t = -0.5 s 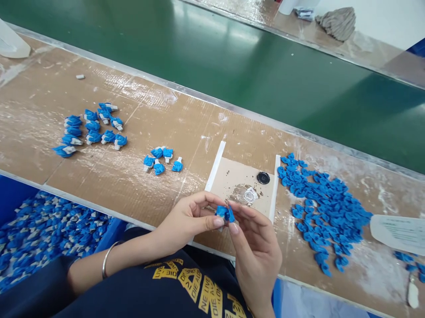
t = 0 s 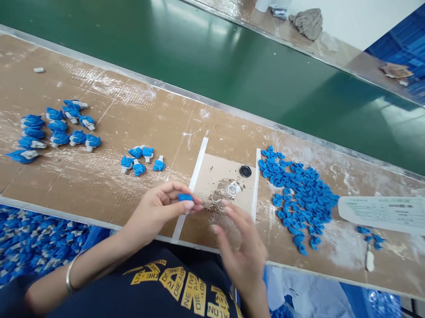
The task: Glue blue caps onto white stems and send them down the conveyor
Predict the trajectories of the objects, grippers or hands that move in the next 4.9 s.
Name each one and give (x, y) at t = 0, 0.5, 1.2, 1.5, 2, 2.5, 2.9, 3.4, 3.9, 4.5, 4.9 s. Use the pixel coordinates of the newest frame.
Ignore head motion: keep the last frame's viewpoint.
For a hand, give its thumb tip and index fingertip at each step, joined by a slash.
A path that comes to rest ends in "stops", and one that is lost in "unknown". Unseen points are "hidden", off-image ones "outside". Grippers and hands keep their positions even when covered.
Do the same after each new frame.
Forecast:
blue and white stem piece: (185, 200) (48, 127) (88, 143) stops
blue and white stem piece: (127, 163) (127, 163) (127, 163) (126, 165) (129, 172) (208, 215) (209, 215) (173, 199) (79, 145) (76, 161) (76, 161)
blue and white stem piece: (138, 169) (138, 169) (138, 169) (138, 169) (138, 169) (138, 169) (138, 169) (138, 169) (140, 173) (143, 177) (177, 204)
blue cap: hidden hidden hidden (277, 209) (232, 195) (231, 212) (217, 216) (174, 198) hidden hidden hidden
blue cap: hidden hidden hidden hidden hidden hidden hidden hidden (266, 215) (262, 216) (239, 200)
left hand: (193, 203)/(188, 196) (69, 135)/(60, 119) (109, 158)/(114, 156) (126, 166)/(129, 161) (132, 174)/(129, 161) (209, 218)/(211, 197) (211, 216)/(213, 199) (181, 204)/(179, 192) (101, 160)/(108, 150) (141, 182)/(150, 177) (177, 208)/(180, 201)
right hand: (223, 224)/(230, 206) (290, 217)/(286, 212) (293, 229)/(274, 219) (283, 223)/(269, 215) (235, 202)/(236, 187) (234, 219)/(241, 202) (219, 227)/(231, 208) (251, 217)/(255, 210) (272, 215)/(271, 212) (261, 222)/(257, 213) (240, 207)/(244, 190)

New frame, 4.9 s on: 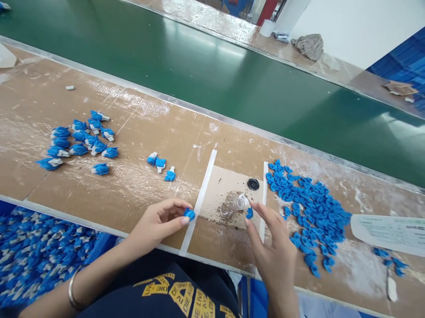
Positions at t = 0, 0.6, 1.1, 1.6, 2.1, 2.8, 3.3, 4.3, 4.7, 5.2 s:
blue and white stem piece: (189, 215) (227, 233) (224, 230) (166, 196) (146, 180) (121, 159) stops
blue and white stem piece: (152, 159) (152, 159) (152, 159) (152, 159) (152, 159) (147, 167) (171, 202) (221, 225) (219, 224) (189, 204)
blue cap: (250, 213) (241, 230) (228, 230) (166, 195) hidden hidden hidden hidden hidden hidden
blue cap: hidden hidden hidden hidden (276, 226) (273, 222) (269, 221) (232, 226) (222, 224) (185, 201)
left hand: (190, 218)/(191, 211) (229, 231)/(231, 228) (229, 232)/(230, 225) (174, 201)/(170, 193) (139, 167)/(144, 154) (152, 171)/(157, 163) (180, 201)/(180, 202) (225, 226)/(222, 203) (226, 226)/(225, 205) (196, 207)/(195, 193)
right hand: (251, 221)/(255, 204) (243, 237)/(248, 218) (224, 241)/(234, 222) (280, 220)/(280, 215) (286, 221)/(285, 219) (272, 238)/(269, 225) (266, 228)/(272, 214) (232, 234)/(239, 215) (220, 233)/(226, 216) (290, 213)/(292, 206)

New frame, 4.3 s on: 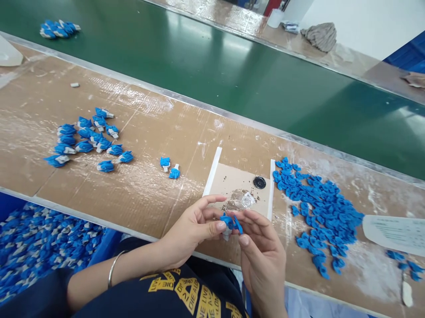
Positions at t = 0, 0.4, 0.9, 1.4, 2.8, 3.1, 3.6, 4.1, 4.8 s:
blue and white stem piece: (227, 223) (225, 222) (193, 202) (121, 156) (117, 167) stops
blue and white stem piece: (165, 163) (165, 163) (165, 163) (165, 163) (204, 205) (226, 221) (225, 218) (195, 199) (127, 170)
blue cap: (238, 224) (227, 223) (189, 199) hidden hidden hidden hidden hidden hidden
blue cap: hidden hidden hidden (293, 214) (247, 212) (241, 220) (233, 220) (194, 199) hidden
left hand: (230, 224)/(227, 201) (232, 225)/(230, 203) (200, 205)/(199, 191) (139, 167)/(141, 160) (204, 206)/(201, 193) (226, 222)/(226, 201) (228, 224)/(228, 202) (202, 206)/(203, 189) (168, 169)/(175, 162)
right hand: (238, 233)/(245, 214) (225, 231)/(232, 215) (297, 212)/(299, 204) (296, 214)/(290, 209) (247, 219)/(256, 200) (247, 227)/(250, 207) (232, 227)/(243, 209) (269, 234)/(273, 224) (292, 234)/(291, 231)

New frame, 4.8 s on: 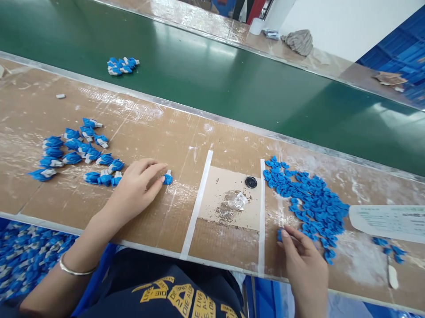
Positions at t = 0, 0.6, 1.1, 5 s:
blue and white stem piece: (167, 178) (166, 181) (166, 192) (112, 150)
blue cap: (280, 235) (271, 234) (269, 230) hidden
left hand: (160, 176)/(167, 169) (164, 189)/(170, 186) (168, 197)/(173, 189) (183, 182)/(189, 174)
right hand: (285, 231)/(286, 228) (276, 242)/(272, 233) (266, 232)/(270, 223) unknown

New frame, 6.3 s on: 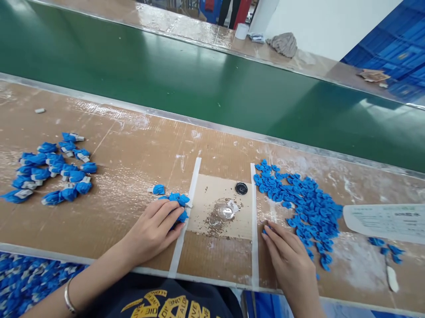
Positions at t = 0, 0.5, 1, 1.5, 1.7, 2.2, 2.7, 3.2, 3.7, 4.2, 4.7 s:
blue and white stem piece: (182, 216) (188, 217) (212, 232) (212, 234) (202, 233) (128, 184) (124, 186) stops
blue and white stem piece: hidden (165, 232) (165, 232) (165, 232) (165, 232) (165, 232) (166, 234) (177, 237) (194, 241) (197, 240) (208, 238)
blue cap: (264, 231) (227, 214) (235, 233) (217, 234) (202, 231) hidden hidden hidden hidden hidden hidden
blue cap: hidden hidden hidden hidden hidden (294, 242) (268, 237) (257, 236) (254, 236) (240, 223) (234, 233)
left hand: (180, 220)/(186, 213) (185, 223)/(193, 211) (209, 224)/(218, 224) (218, 233)/(222, 231) (213, 243)/(213, 233) (135, 184)/(135, 174) (170, 236)/(169, 226) (177, 236)/(184, 231) (193, 243)/(203, 235) (200, 246)/(203, 229) (213, 243)/(211, 228)
right hand: (267, 238)/(263, 228) (231, 221)/(227, 205) (238, 240)/(242, 219) (217, 246)/(222, 229) (220, 254)/(222, 237) (289, 239)/(287, 231) (271, 248)/(267, 239) (259, 241)/(256, 227) (258, 243)/(251, 233) (241, 227)/(243, 214) (234, 239)/(241, 217)

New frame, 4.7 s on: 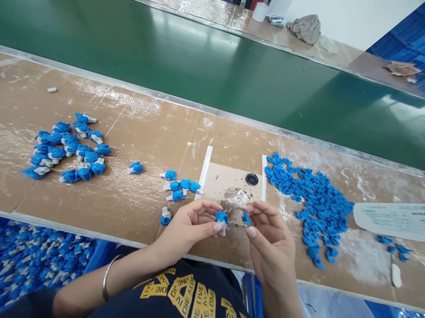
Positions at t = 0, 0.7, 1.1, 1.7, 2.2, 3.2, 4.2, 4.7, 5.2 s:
blue and white stem piece: (222, 220) (230, 226) (212, 219) (123, 165) (106, 183) stops
blue and white stem piece: (165, 216) (165, 216) (165, 216) (165, 216) (165, 216) (161, 225) (203, 229) (213, 228) (204, 217)
blue cap: (246, 218) (239, 225) (210, 217) hidden hidden hidden hidden hidden hidden
blue cap: hidden hidden hidden (295, 246) (273, 242) (242, 205) (240, 227) (219, 227) (202, 215)
left hand: (225, 226)/(222, 212) (234, 233)/(231, 219) (217, 224)/(210, 215) (135, 161)/(133, 157) (161, 212)/(162, 203) (166, 223)/(168, 221) (199, 222)/(204, 204) (214, 222)/(214, 210) (208, 222)/(206, 203)
right hand: (247, 223)/(254, 204) (236, 233)/(247, 217) (242, 240)/(244, 226) (298, 253)/(295, 243) (278, 257)/(269, 239) (242, 214)/(248, 204) (247, 236)/(248, 223) (222, 235)/(233, 225) (231, 237)/(235, 222)

